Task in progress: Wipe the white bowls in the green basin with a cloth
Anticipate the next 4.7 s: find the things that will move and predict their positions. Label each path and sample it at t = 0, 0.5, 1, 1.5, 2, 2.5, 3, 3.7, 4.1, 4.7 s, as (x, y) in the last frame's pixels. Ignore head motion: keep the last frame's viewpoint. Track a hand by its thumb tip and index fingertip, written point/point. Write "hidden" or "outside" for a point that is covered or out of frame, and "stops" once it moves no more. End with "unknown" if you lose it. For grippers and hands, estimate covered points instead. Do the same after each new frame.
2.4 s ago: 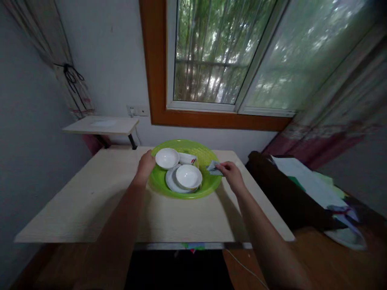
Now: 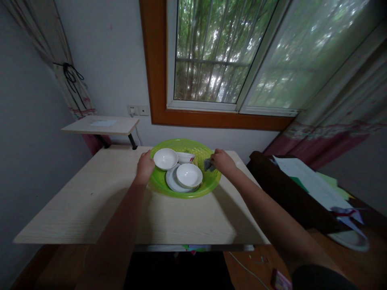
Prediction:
small grey-blue cloth: (209, 164) (212, 167) (207, 156) (212, 171) (210, 164) (210, 162) (211, 173) (211, 165) (212, 175) (209, 161)
right hand: (213, 160)/(212, 161) (216, 164)/(215, 163) (210, 153)/(209, 151) (216, 168)/(218, 168) (215, 162)/(215, 162) (214, 160)/(214, 159) (217, 170)/(217, 170) (214, 161)/(215, 162) (216, 172)/(218, 174) (213, 158)/(214, 159)

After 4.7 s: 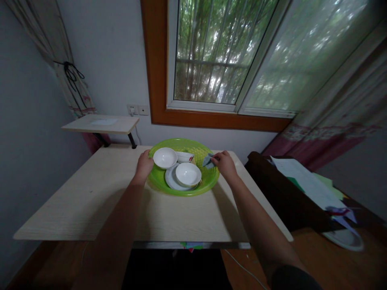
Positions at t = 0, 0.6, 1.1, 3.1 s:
small grey-blue cloth: (208, 161) (211, 170) (210, 164) (209, 163)
left hand: (151, 158)/(153, 151) (152, 159)/(149, 151) (155, 162)/(144, 155) (155, 159)/(151, 149)
right hand: (212, 158)/(213, 158) (215, 168)/(217, 169) (214, 161)/(215, 160) (213, 161)/(213, 159)

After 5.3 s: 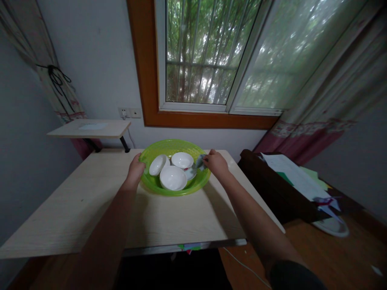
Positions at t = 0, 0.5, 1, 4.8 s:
small grey-blue cloth: (200, 162) (197, 160) (197, 169) (193, 184)
right hand: (204, 160)/(205, 161) (199, 157)/(199, 159) (199, 159)/(199, 160) (190, 184)/(196, 187)

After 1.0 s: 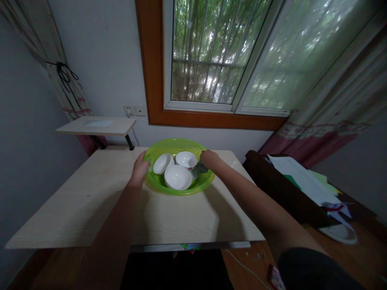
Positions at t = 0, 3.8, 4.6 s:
small grey-blue cloth: (200, 168) (196, 183) (200, 152)
right hand: (203, 158)/(202, 159) (194, 184)/(199, 186) (201, 163)/(200, 163)

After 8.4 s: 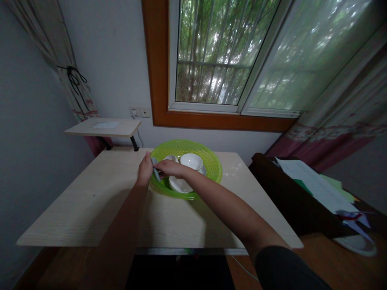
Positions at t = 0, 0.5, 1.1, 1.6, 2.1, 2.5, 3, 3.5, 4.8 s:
small grey-blue cloth: (156, 169) (158, 185) (176, 176) (205, 169) (203, 168) (208, 163) (223, 161) (216, 167) (209, 163)
right hand: (149, 166)/(155, 172) (166, 194)/(162, 191) (182, 175)/(178, 172) (214, 166)/(209, 169) (210, 165)/(209, 167) (216, 163)/(212, 164) (220, 164)/(219, 161) (212, 173)/(211, 168) (205, 163)/(205, 161)

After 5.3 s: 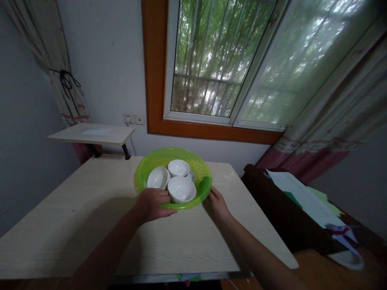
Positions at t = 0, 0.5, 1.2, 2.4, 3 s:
small grey-blue cloth: (205, 174) (206, 174) (206, 181) (205, 180) (202, 192)
left hand: (174, 211)/(165, 206) (175, 211)/(166, 206) (176, 210)/(166, 205) (174, 211)/(169, 205) (177, 204)/(171, 199)

